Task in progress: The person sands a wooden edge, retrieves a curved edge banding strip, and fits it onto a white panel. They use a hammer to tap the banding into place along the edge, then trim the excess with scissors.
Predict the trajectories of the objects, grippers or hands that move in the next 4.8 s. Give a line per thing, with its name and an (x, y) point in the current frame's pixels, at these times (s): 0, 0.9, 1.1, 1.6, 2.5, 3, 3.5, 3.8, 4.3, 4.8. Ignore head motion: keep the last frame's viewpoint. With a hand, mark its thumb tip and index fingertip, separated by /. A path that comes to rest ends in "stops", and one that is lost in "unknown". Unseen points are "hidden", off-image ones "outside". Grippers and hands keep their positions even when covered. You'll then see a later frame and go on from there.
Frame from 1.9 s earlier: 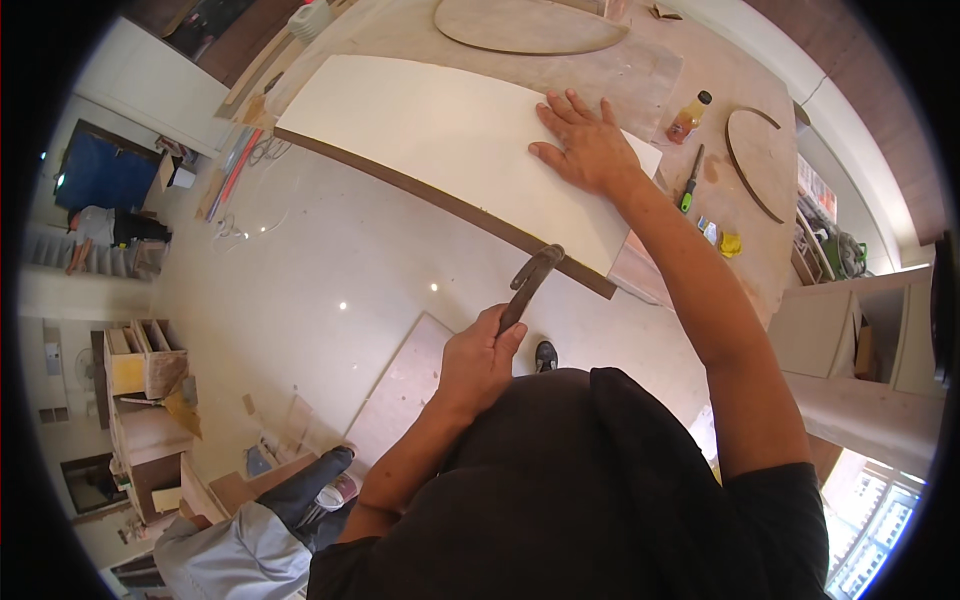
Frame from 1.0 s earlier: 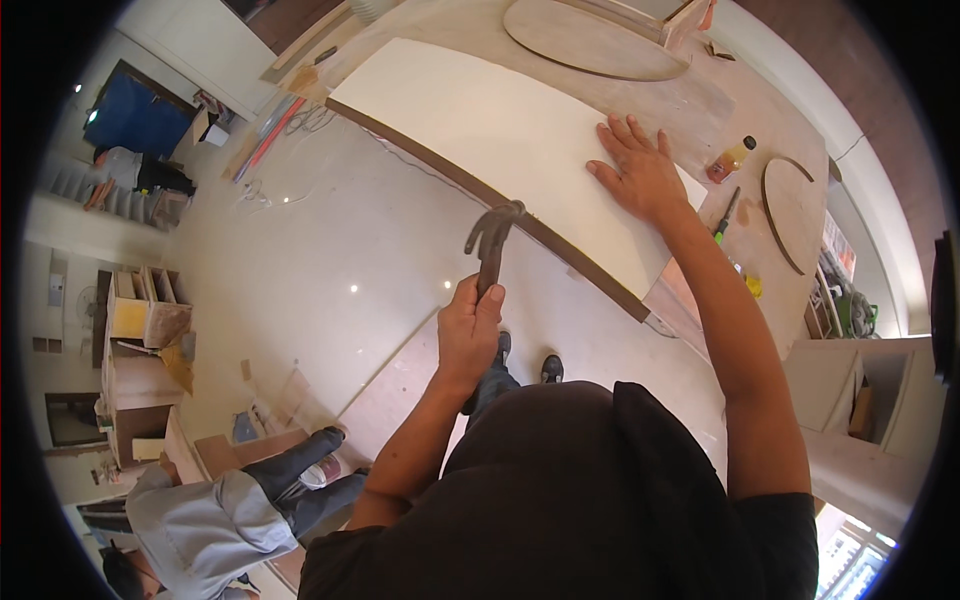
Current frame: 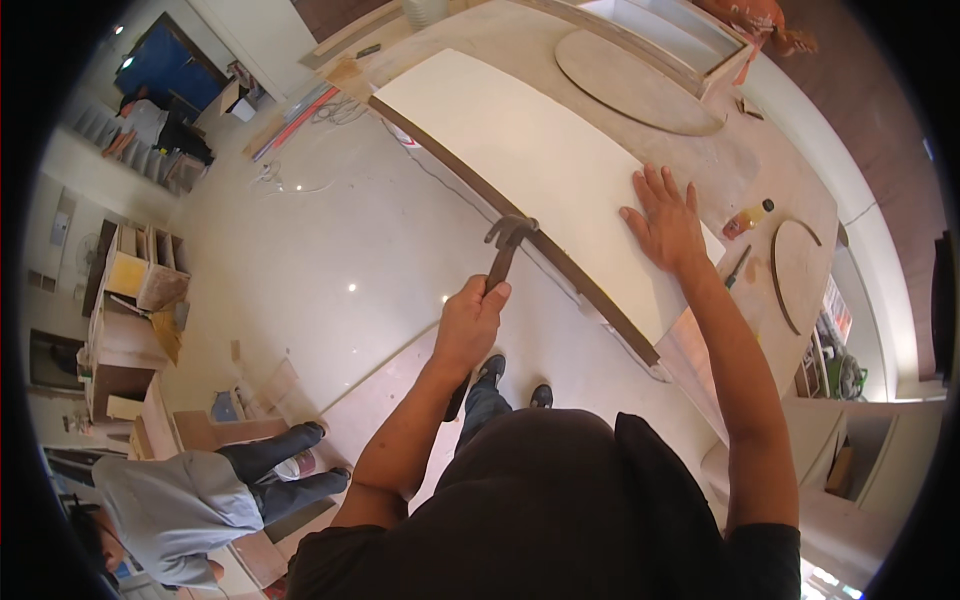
claw hammer with wooden handle: (494, 285) (481, 270) (475, 265) (465, 256) (446, 235) (442, 236) (441, 239) (435, 233) (426, 222) (411, 206)
left hand: (502, 288)/(497, 297) (490, 267)/(485, 282) (484, 263)/(480, 280) (472, 255)/(466, 266) (453, 235)/(444, 247) (450, 237)/(438, 250) (451, 235)/(440, 249) (441, 234)/(435, 240) (433, 225)/(426, 228) (419, 208)/(408, 218)
right hand: (625, 211)/(641, 174) (587, 195)/(595, 156) unknown

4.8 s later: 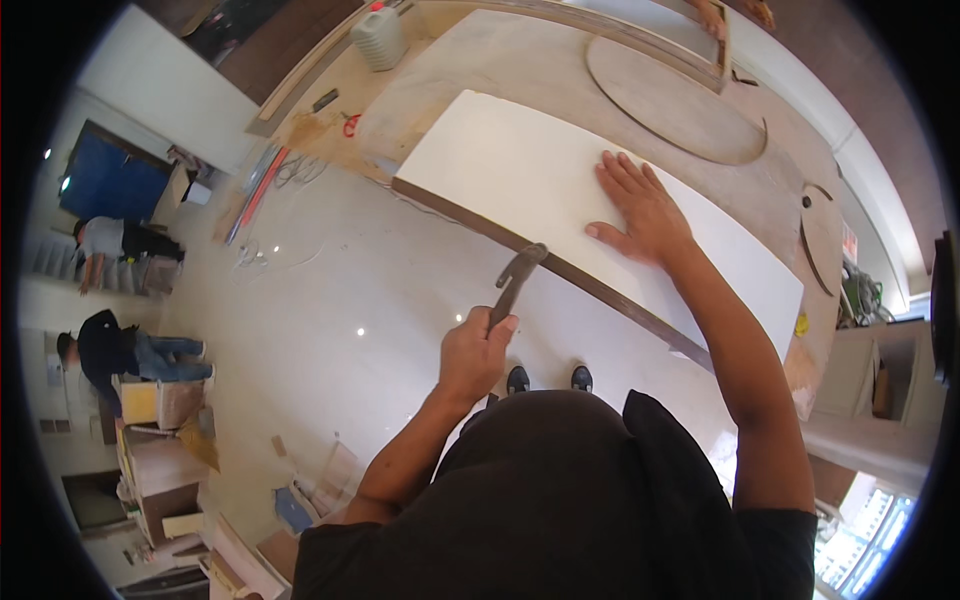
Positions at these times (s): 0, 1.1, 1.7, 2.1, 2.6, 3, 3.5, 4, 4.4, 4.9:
claw hammer with wooden handle: (498, 315) (424, 288) (406, 290) (393, 254) (397, 250) (407, 256) (411, 263) (427, 268) (439, 275) (473, 296)
left hand: (513, 318)/(497, 327) (427, 272)/(435, 292) (408, 274)/(418, 291) (394, 233)/(405, 252) (397, 235)/(410, 253) (411, 231)/(416, 254) (416, 244)/(421, 268) (435, 249)/(435, 274) (447, 269)/(446, 289) (487, 289)/(478, 307)
right hand: (590, 228)/(602, 166) (578, 220)/(607, 162) (440, 203)/(463, 124) (443, 201)/(459, 129) (443, 204)/(459, 131) (442, 201)/(457, 131) (448, 197)/(452, 138) (535, 171)/(550, 124) (526, 171)/(544, 124) unknown

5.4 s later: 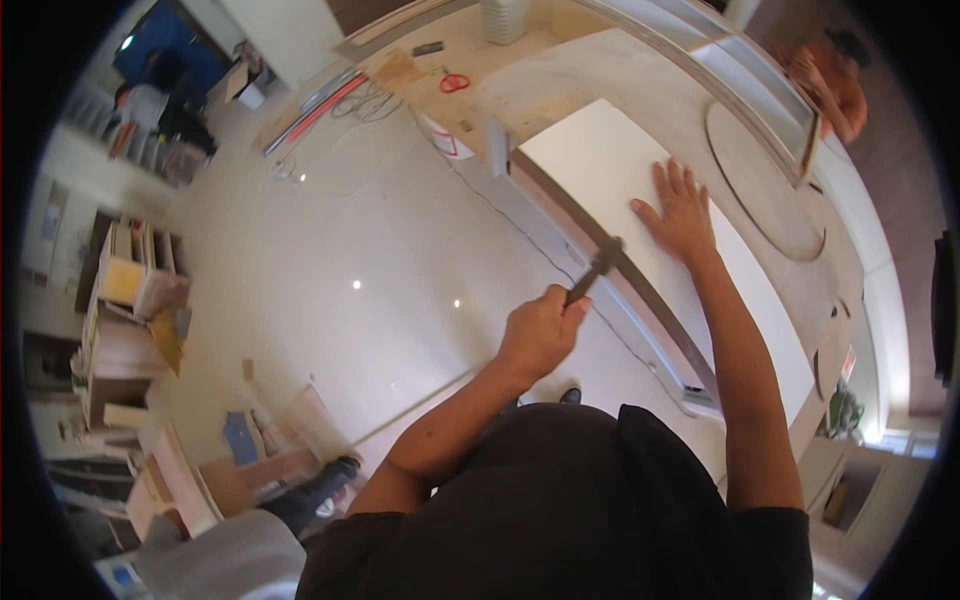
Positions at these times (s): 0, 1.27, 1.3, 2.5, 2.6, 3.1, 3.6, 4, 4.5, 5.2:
claw hammer with wooden handle: (570, 300) (490, 351) (490, 351) (496, 102) (509, 99) (530, 100) (534, 99) (532, 95) stops
left hand: (586, 303)/(563, 312) (499, 348)/(489, 366) (499, 347)/(489, 365) (536, 101)/(520, 95) (548, 102)/(536, 93) (568, 103)/(567, 100) (572, 112)/(568, 106) (573, 112)/(568, 105) (572, 112)/(567, 105) (578, 96)/(568, 87)
right hand: (632, 204)/(658, 163) (550, 174)/(554, 163) (547, 171)/(551, 161) (607, 279)/(608, 248) (601, 272)/(606, 242) (523, 242)/(531, 238) (531, 199)/(532, 202) (535, 194)/(534, 197) (535, 195)/(529, 193) (564, 199)/(549, 201)

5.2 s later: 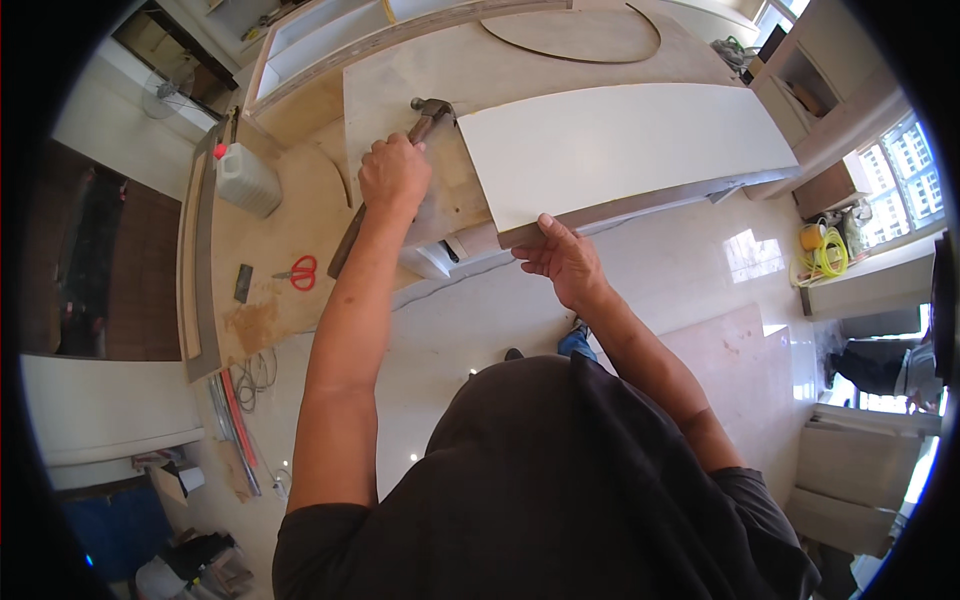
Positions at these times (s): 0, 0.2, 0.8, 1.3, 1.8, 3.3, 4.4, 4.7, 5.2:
claw hammer with wooden handle: (384, 181) (399, 205) (460, 322) (473, 314) (539, 294) (637, 252) (687, 237) (699, 231) (694, 227)
left hand: (420, 144)/(398, 149) (413, 179)/(407, 196) (480, 321)/(472, 279) (484, 317)/(474, 279) (555, 299)/(556, 253) (644, 260)/(642, 220) (695, 243)/(691, 206) (706, 239)/(704, 202) (702, 233)/(696, 200)
right hand: (546, 218)/(525, 233) (528, 224)/(507, 235) (523, 225)/(509, 236) (517, 242)/(506, 242) (636, 189)/(608, 198) (676, 188)/(654, 195) (720, 174)/(695, 176) (730, 174)/(705, 175) (727, 173)/(703, 174)

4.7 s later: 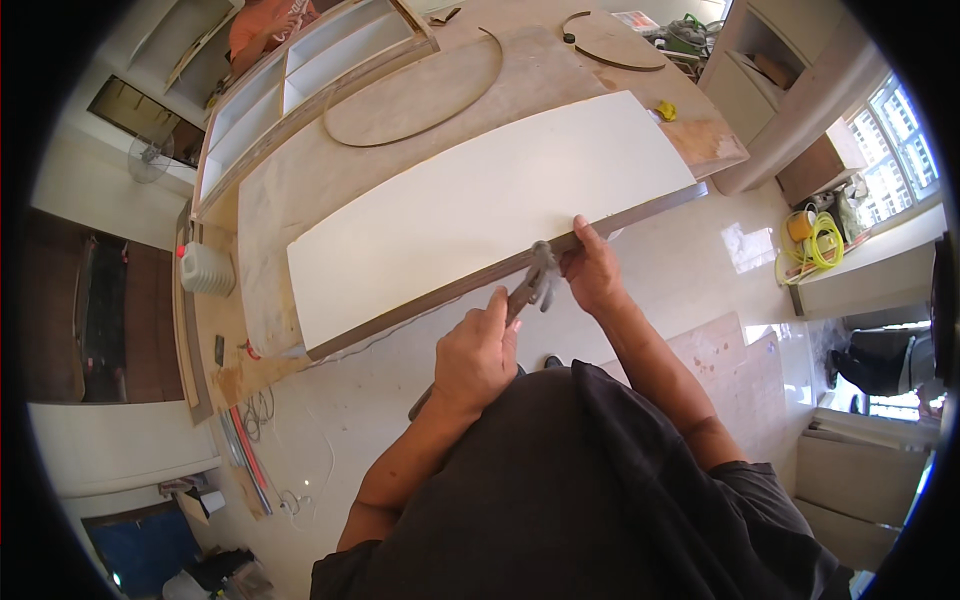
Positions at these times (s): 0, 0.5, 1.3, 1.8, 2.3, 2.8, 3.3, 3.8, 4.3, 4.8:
claw hammer with wooden handle: (495, 319) (506, 308) (527, 297) (559, 308) (575, 283) (620, 261) (621, 261) (641, 268) (597, 296) (376, 353)
left hand: (514, 324)/(502, 285) (522, 310)/(510, 276) (547, 301)/(531, 266) (587, 303)/(575, 263) (597, 282)/(586, 247) (645, 265)/(635, 227) (647, 256)/(636, 222) (665, 265)/(659, 228) (634, 274)/(618, 252) (390, 335)/(362, 331)
right hand: (575, 224)/(553, 227) (578, 220)/(557, 222) (610, 210)/(589, 213) (674, 189)/(650, 184) (653, 199)/(629, 204) (679, 194)/(664, 200) (679, 194)/(662, 202) (676, 188)/(653, 196) (679, 186)/(654, 194) (694, 212)/(671, 226)

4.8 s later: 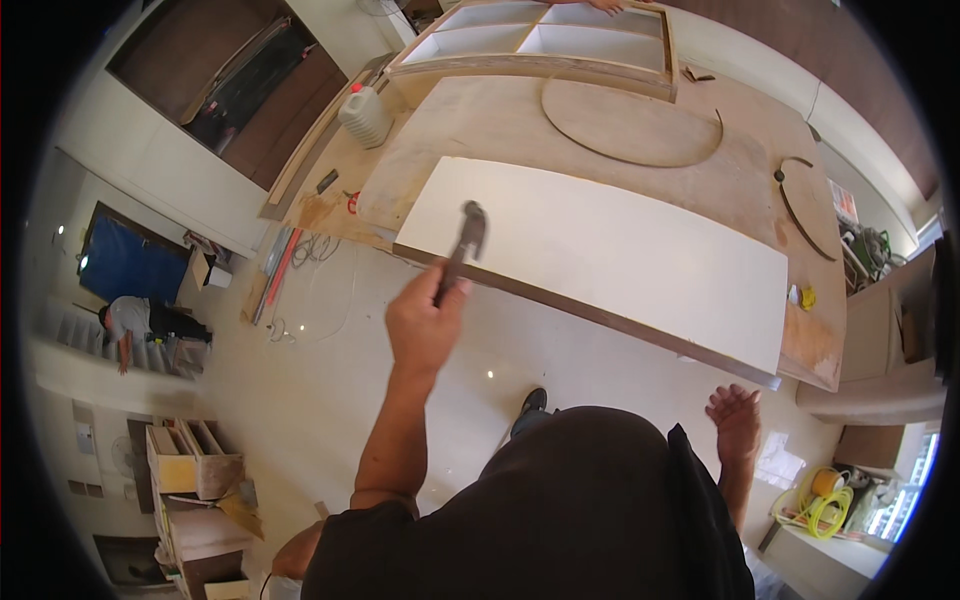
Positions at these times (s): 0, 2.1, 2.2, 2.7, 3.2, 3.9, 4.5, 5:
claw hammer with wooden handle: (444, 288) (411, 140) stops
red-handled scissors: (352, 199) (352, 199) (352, 199) (352, 199) (361, 214) (422, 326) (524, 402) (587, 375)
left hand: (465, 284)/(448, 264) (357, 196)/(353, 198) (354, 204)/(356, 201) (373, 205)/(362, 209) (371, 218)/(364, 224) (424, 334)/(430, 335) (515, 390)/(513, 388) (577, 376)/(575, 375)
right hand: (758, 393)/(733, 388) (559, 339)/(549, 348) (589, 350)/(574, 355) (629, 328)/(613, 324) (625, 389)/(619, 393) (629, 452)/(619, 441) (722, 445)/(711, 435) (753, 387)/(755, 384)

